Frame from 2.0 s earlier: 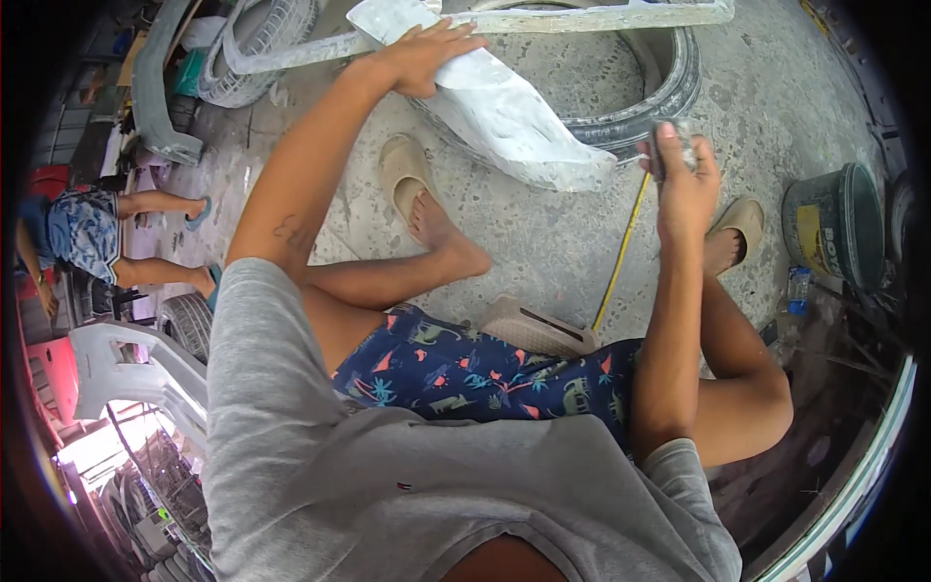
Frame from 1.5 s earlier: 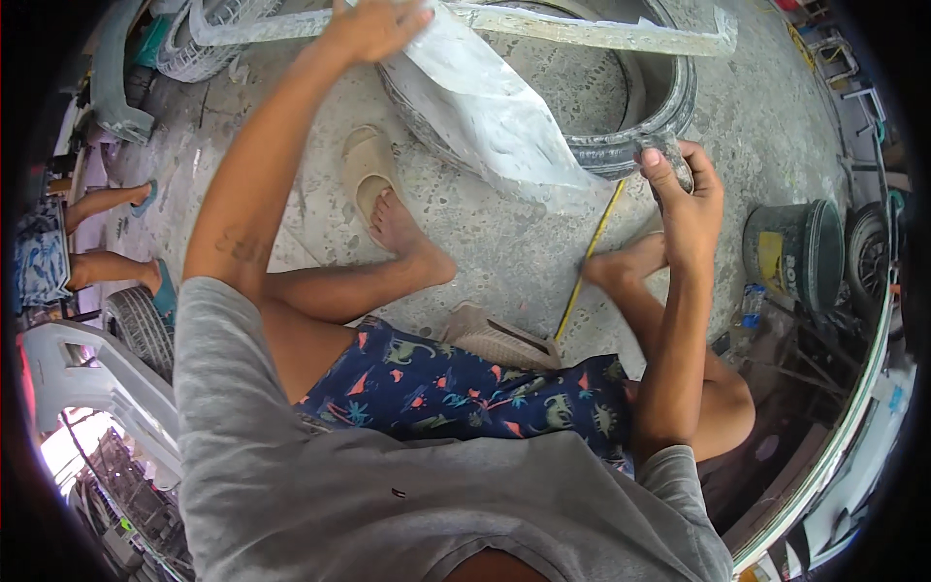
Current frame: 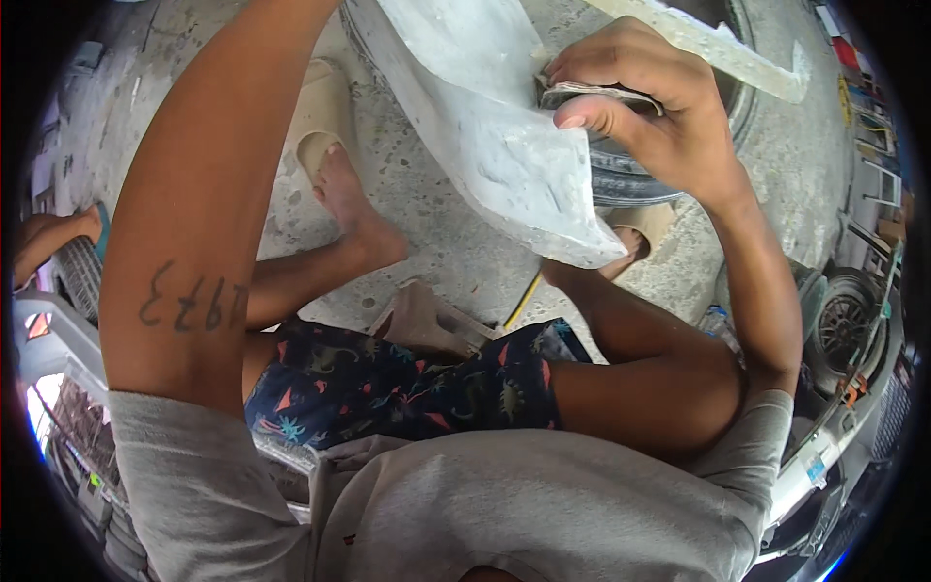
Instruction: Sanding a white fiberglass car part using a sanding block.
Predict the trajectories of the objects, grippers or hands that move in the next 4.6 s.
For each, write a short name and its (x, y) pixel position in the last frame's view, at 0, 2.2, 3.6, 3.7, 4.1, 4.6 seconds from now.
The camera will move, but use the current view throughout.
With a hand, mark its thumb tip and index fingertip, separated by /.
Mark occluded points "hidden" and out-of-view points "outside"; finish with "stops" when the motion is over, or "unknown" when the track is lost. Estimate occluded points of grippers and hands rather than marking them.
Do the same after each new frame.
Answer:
white fiberglass car part: (468, 80) (497, 92) (472, 81) (448, 74) (468, 82) (463, 86)
sanding block wrapped in sandpaper: (599, 99) (626, 120) (622, 105) (547, 69) (675, 153) (668, 157)
right hand: (579, 117)/(575, 76) (616, 132)/(621, 119) (579, 142)/(595, 105) (512, 119)/(527, 84) (643, 186)/(631, 119) (635, 199)/(640, 157)

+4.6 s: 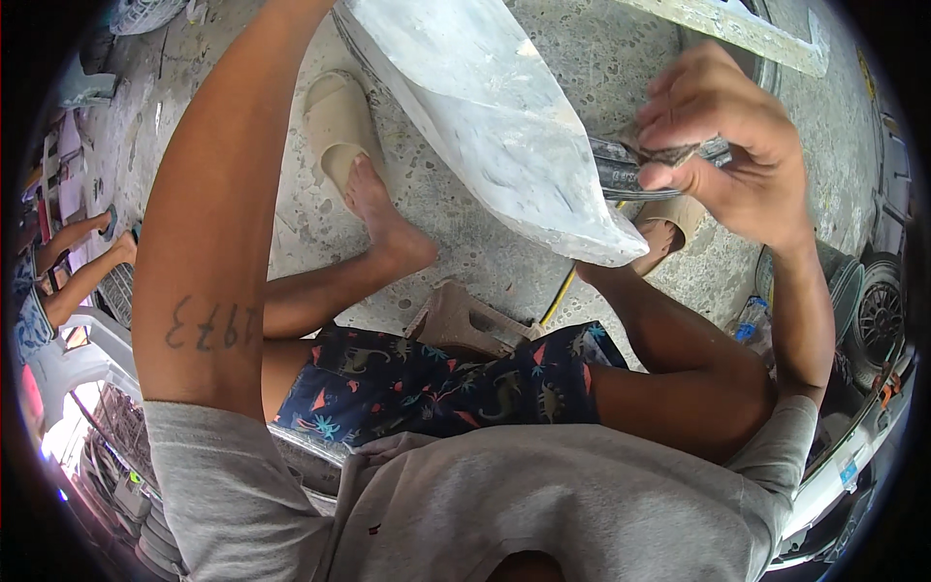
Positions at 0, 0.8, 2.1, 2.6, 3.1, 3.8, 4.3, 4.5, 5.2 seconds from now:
white fiberglass car part: (473, 90) (479, 95) (475, 85) (464, 77) (468, 84) (464, 88) (477, 89) (472, 86) (496, 93)
sanding block wrapped in sandpaper: (676, 153) (607, 132) (600, 141) (573, 109) (627, 77) (648, 84) (610, 123) (602, 126) (617, 144)
right hand: (644, 201)/(646, 156) (571, 175)/(588, 141) (546, 188)/(570, 155) (542, 174)/(562, 129) (578, 118)/(580, 70) (601, 122)/(604, 83) (556, 164)/(566, 127) (558, 169)/(576, 128) (563, 169)/(584, 136)

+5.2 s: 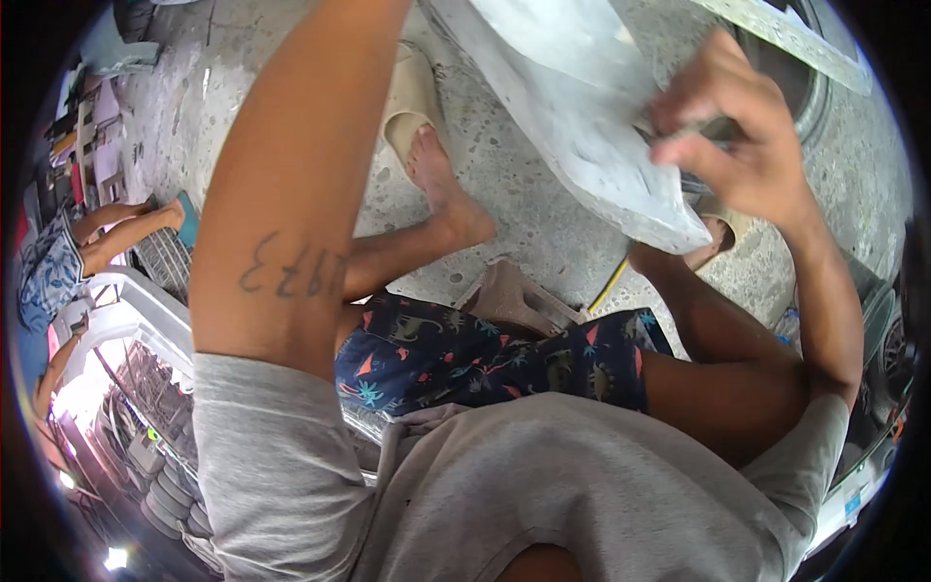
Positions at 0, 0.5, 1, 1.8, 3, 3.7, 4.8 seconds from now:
white fiberglass car part: (560, 73) (545, 68) (534, 57) (536, 65) (531, 66) (530, 65) (605, 117)
sanding block wrapped in sandpaper: (691, 131) (655, 105) (653, 125) (767, 116) (714, 132) (742, 258) (714, 255)
left hand: outside outside outside outside outside outside (608, 226)/(667, 204)
right hand: (640, 150)/(660, 120) (600, 144)/(619, 113) (608, 167)/(633, 130) (725, 156)/(726, 115) (662, 164)/(671, 109) (721, 264)/(740, 236) (735, 255)/(727, 239)

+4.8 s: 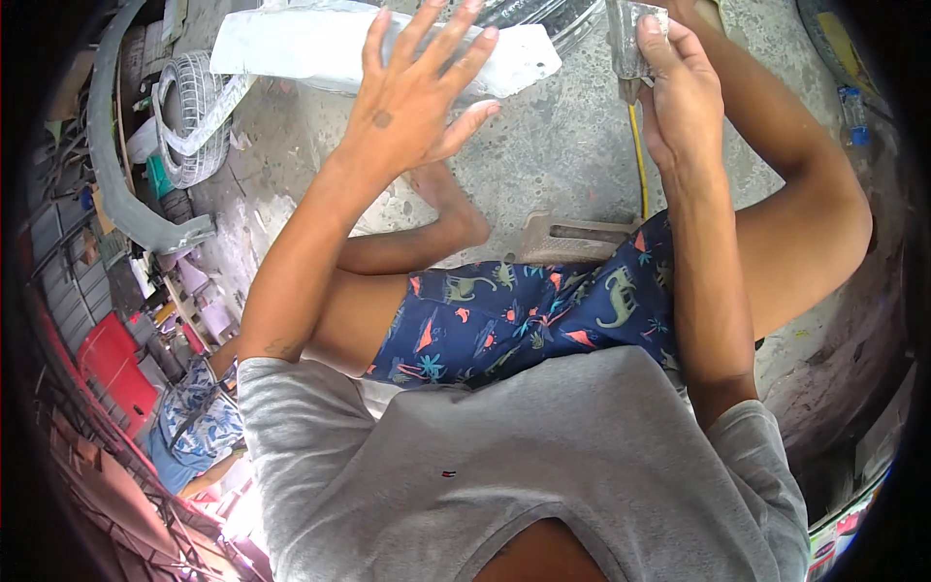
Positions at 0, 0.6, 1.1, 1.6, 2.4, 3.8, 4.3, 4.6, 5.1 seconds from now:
white fiberglass car part: (381, 48) (383, 54) (380, 66) (407, 75) (434, 83) (429, 94) (453, 90) (454, 90) (448, 80)
sanding block wrapped in sandpaper: (634, 47) (621, 69) (604, 74) (634, 66) (661, 38) (530, 16) (513, 1) (500, 5) outside
left hand: (494, 101)/(503, 44) (361, 88)/outside (353, 107)/(363, 37) (410, 129)/(406, 68) (449, 78)/(437, 68) (373, 43)/(386, 63) (375, 43)/(388, 62) (370, 45)/(384, 64) (378, 44)/(388, 67)
right hand: (643, 26)/(634, 24) (628, 37)/(616, 45) (609, 43)/(592, 45) (648, 38)/(628, 36) (668, 3)/(656, 1) (514, 35)/(518, 34) (495, 31)/(532, 22) (483, 33)/(511, 20) outside

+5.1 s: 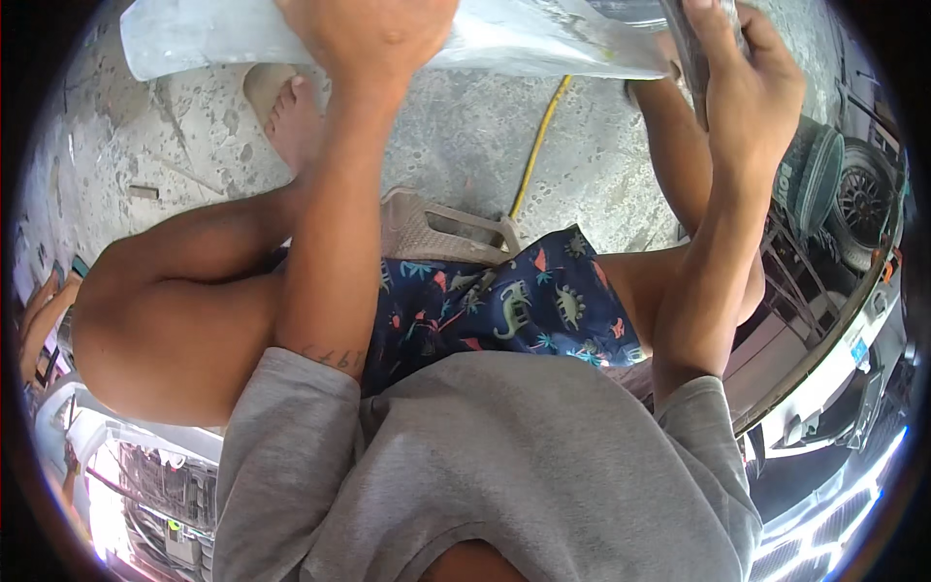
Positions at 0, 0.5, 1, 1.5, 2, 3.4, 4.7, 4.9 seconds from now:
sanding block wrapped in sandpaper: (691, 47) (592, 54) (592, 51) (602, 53) (592, 53) (608, 61) (647, 147) (674, 98)
right hand: outside/(675, 20) (567, 61)/(588, 56) (572, 50)/(588, 38) (568, 45)/(592, 46) (560, 54)/(592, 56) (571, 59)/(600, 57) (626, 147)/(635, 128) (648, 91)/(659, 67)

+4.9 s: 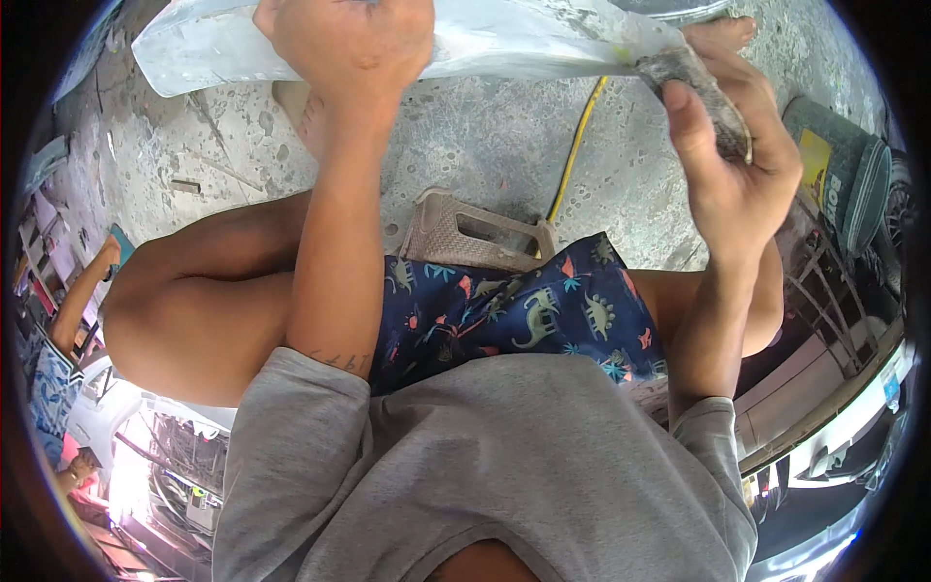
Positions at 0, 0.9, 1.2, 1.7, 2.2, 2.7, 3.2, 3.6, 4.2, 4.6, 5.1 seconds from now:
white fiberglass car part: (458, 32) (455, 51) (460, 61) (457, 22) (463, 20) (482, 15) (479, 22) (479, 15) (481, 20) (475, 19) (461, 20)
sanding block wrapped in sandpaper: (701, 99) (607, 39) (619, 46) (565, 156) (679, 115) (649, 81) (658, 66) (616, 40) (610, 34) (614, 67) (655, 152)
right hand: (670, 91)/(683, 62) (587, 44)/(612, 44) (590, 46)/(614, 39) (561, 164)/(569, 141) (642, 107)/(661, 107) (616, 71)/(638, 77) (628, 62)/(647, 71) (594, 41)/(614, 40) (586, 44)/(613, 48) (588, 59)/(609, 62) (632, 147)/(648, 147)

